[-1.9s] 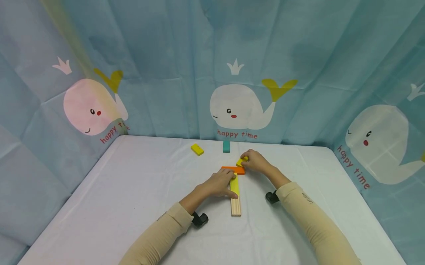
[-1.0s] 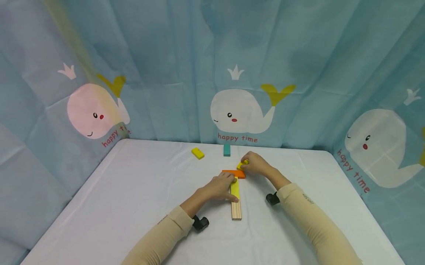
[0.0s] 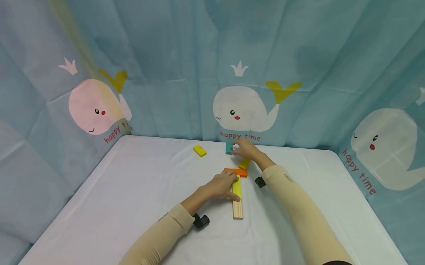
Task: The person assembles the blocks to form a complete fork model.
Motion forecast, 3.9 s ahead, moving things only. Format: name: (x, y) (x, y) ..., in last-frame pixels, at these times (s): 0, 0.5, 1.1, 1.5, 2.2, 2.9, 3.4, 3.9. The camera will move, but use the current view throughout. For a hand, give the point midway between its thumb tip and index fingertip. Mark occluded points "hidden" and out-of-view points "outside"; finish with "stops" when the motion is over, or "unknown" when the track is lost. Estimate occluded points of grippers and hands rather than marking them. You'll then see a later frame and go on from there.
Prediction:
teal rectangular block: (229, 148) (229, 148) (229, 149) (228, 149) (230, 148) (232, 153) (233, 157) (234, 160)
right hand: (228, 149) (225, 150) (223, 150) (222, 151) (224, 149) (226, 155) (227, 158) (228, 161)

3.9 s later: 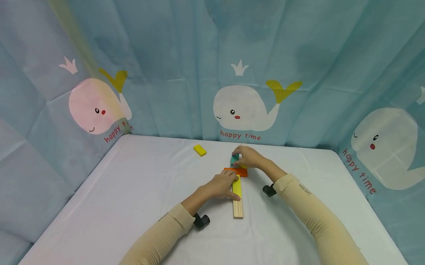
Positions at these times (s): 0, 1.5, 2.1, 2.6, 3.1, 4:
right hand: (228, 161) (229, 163) (229, 164) (229, 164) (229, 165) (234, 174)

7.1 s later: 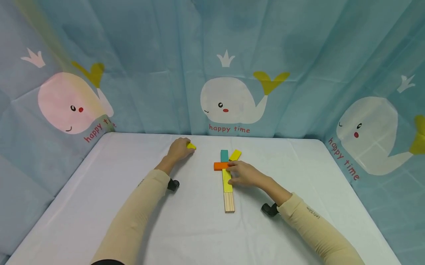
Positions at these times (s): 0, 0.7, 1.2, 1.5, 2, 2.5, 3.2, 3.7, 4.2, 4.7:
short yellow block: (190, 146) (194, 147) (198, 148) (199, 149) (202, 151) (203, 153) (210, 155) (214, 156) stops
left hand: (187, 146) (192, 147) (196, 149) (197, 150) (200, 152) (201, 154) (209, 156) (212, 157) stops

